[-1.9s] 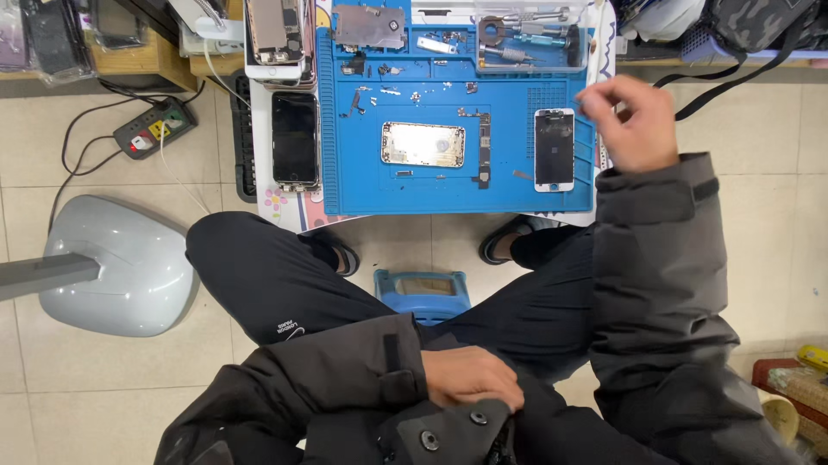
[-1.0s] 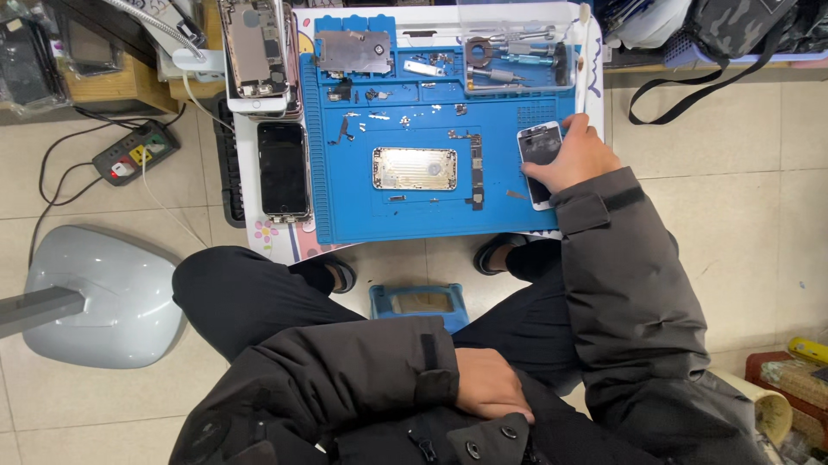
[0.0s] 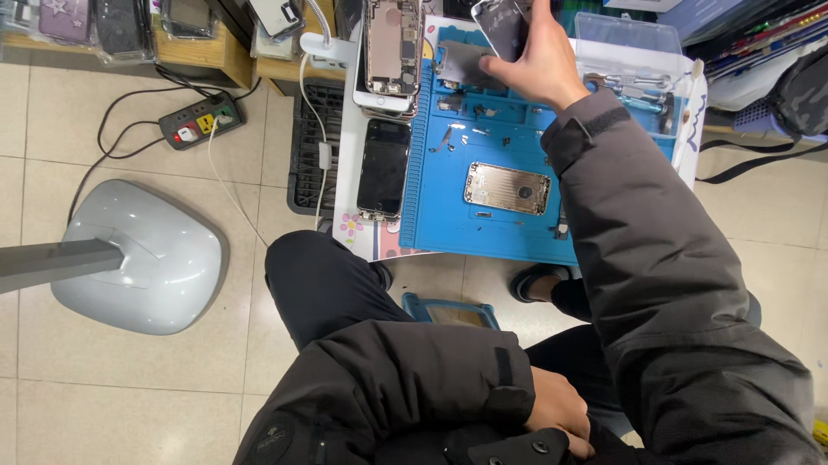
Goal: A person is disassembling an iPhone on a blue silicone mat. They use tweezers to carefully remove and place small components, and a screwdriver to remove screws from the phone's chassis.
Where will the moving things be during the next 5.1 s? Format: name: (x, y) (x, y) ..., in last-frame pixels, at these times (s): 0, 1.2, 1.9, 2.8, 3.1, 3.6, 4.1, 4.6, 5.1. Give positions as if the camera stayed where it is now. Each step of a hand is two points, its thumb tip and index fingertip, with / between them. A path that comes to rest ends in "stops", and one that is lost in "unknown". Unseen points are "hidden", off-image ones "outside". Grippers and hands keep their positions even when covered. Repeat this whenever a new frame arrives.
white-framed phone screen: (505, 23) (506, 68) stops
metal iPhone chassis: (507, 189) (507, 189) (507, 189) (507, 189) (507, 189) (507, 189) (507, 189) (521, 197) (526, 189)
small dark flexible strip: (616, 237) (616, 237) (616, 237) (621, 222) (618, 169) (613, 87) (627, 87) stops
left hand: (584, 448)/(579, 458) (589, 460)/outside (596, 452)/(555, 425) (534, 199)/(530, 199) (529, 190)/(522, 190) (518, 166)/(512, 166) (498, 146)/(499, 142) (481, 142)/(474, 139) (494, 152)/(486, 149)
right hand: (483, 59)/outside (582, 66)/(572, 82) (693, 183)/(687, 176) (623, 228)/(631, 229) (671, 101)/(677, 89) (626, 78)/(620, 79) (594, 187)/(590, 185) (566, 184)/(565, 187) (569, 181)/(571, 186)

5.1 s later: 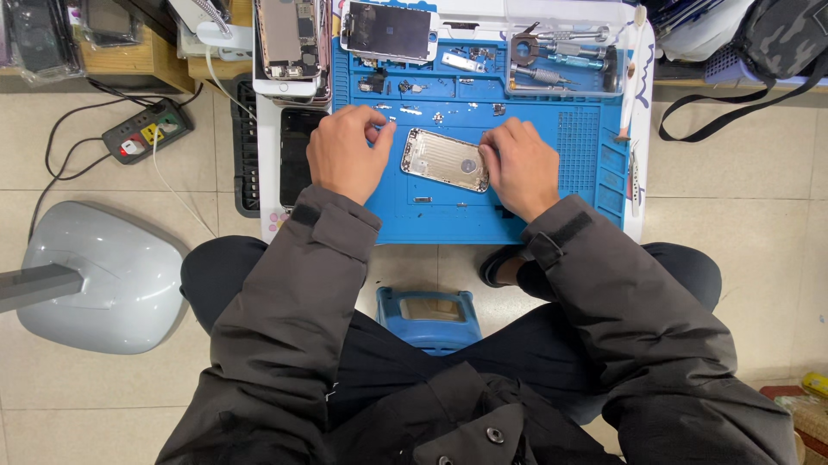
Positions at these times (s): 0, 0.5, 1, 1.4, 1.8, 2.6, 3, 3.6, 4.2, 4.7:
metal iPhone chassis: (445, 160) (444, 151) (445, 160) (406, 147) (410, 141) (442, 164) (433, 169) stops
curved metal tweezers: (634, 177) (634, 177) (634, 177) (630, 178) (631, 178) (649, 136) (664, 99) (585, 111) (588, 110) (574, 133)
left hand: (388, 127)/(381, 125) (421, 125)/(417, 92) (425, 129)/(423, 110) (391, 112)/(380, 92) (406, 114)/(402, 91) (460, 145)/(473, 139) (451, 147)/(457, 143) (420, 89)/(415, 83) (406, 84)/(416, 94) (434, 130)/(433, 114)
right hand: (482, 144)/(486, 149) (488, 156)/(487, 162) (621, 145)/(642, 146) (635, 148)/(635, 152) (637, 149)/(636, 151) (676, 132)/(681, 135) (659, 86)/(664, 80) (587, 111)/(575, 101) (581, 116)/(568, 105) (562, 124)/(555, 118)

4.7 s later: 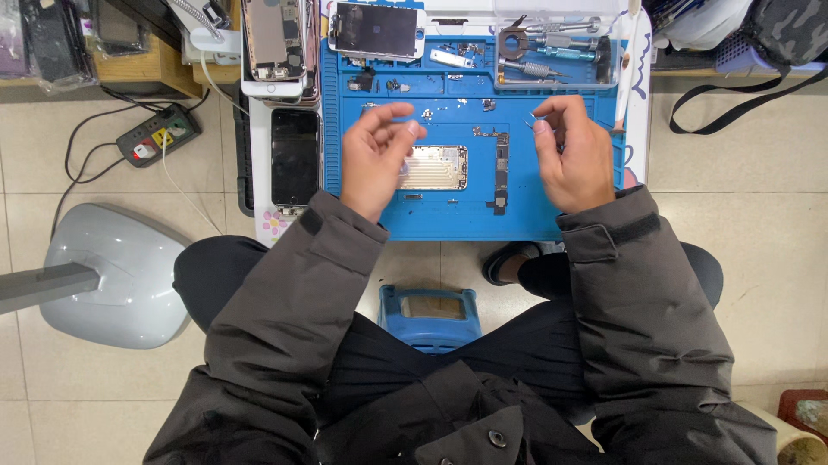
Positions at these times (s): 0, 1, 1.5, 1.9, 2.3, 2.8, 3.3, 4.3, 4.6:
curved metal tweezers: (546, 125) (492, 162) (473, 175) (472, 172) (502, 148) (497, 162) (501, 173) (489, 182) (489, 183)
left hand: (414, 126)/(413, 111) (461, 169)/(469, 148) (446, 185)/(445, 185) stops
right hand: (545, 118)/(538, 111) (473, 167)/(474, 166) (464, 179)/(466, 175) (463, 181)/(466, 175) (503, 154)/(496, 139) (490, 162)/(487, 146) (490, 172)/(485, 166) (483, 180)/(478, 176) (486, 182)/(478, 179)

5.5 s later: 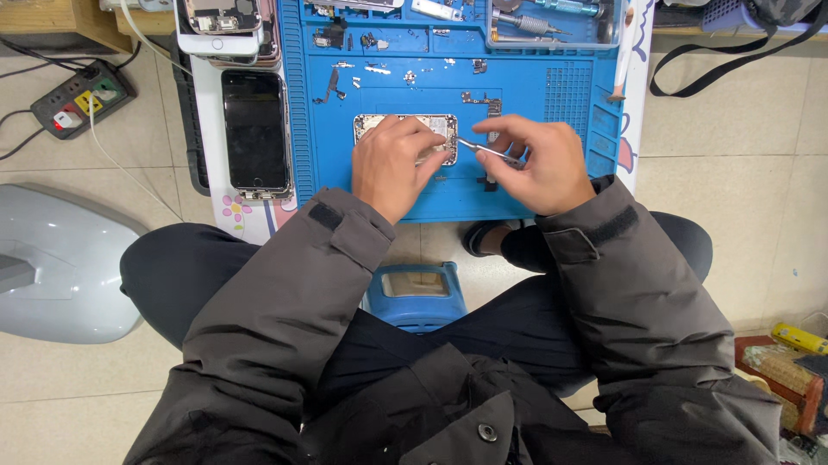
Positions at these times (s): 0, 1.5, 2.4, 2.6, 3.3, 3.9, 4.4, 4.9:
curved metal tweezers: (493, 152) (481, 143) (465, 146) (460, 140) (455, 127) (482, 136) (475, 149) (474, 149)
left hand: (445, 149)/(442, 143) (458, 158)/(459, 145) (449, 160)/(450, 149) (445, 160)/(443, 153) (446, 162)/(445, 159) stops
right hand: (485, 151)/(476, 131) (492, 127)/(484, 132) (477, 125)/(467, 134) (469, 126)/(454, 126) (464, 119)/(459, 133) (495, 127)/(487, 125) (487, 156)/(481, 146) (484, 155)/(478, 149)

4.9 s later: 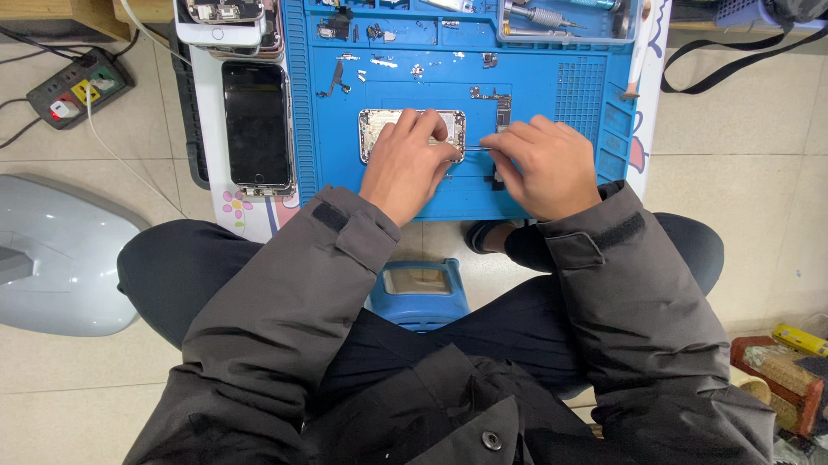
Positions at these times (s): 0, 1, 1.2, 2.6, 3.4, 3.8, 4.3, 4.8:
curved metal tweezers: (483, 147) (484, 147) (484, 148) (483, 148) (489, 141) (491, 138) (522, 147) (513, 153)
left hand: (447, 160)/(451, 161) (446, 159)/(451, 158) (447, 160)/(453, 158) (448, 158)/(453, 147) (460, 148)/(471, 141) (462, 142)/(473, 135) (455, 135)/(461, 129) (455, 141)/(457, 135)
right hand: (492, 154)/(486, 147) (495, 148)/(489, 145) (494, 150)/(489, 145) (497, 152)/(489, 148) (507, 140)/(493, 141) (507, 136)/(493, 138) (515, 137)/(502, 132) (502, 140)/(489, 139)

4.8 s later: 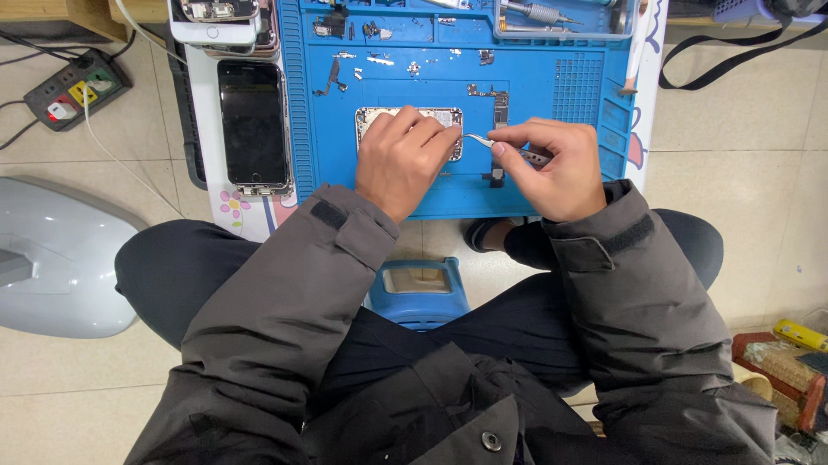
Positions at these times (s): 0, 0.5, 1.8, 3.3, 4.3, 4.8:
curved metal tweezers: (510, 150) (504, 154) (500, 156) (501, 155) (490, 152) (487, 152)
left hand: (451, 139)/(453, 133) (455, 139)/(452, 137) (442, 156)/(445, 156) (441, 156)/(450, 159) stops
right hand: (498, 137)/(485, 136) (496, 147)/(481, 145) (496, 149)/(483, 145) (500, 148)/(487, 141) (490, 152)/(480, 151) (489, 152)/(480, 152)

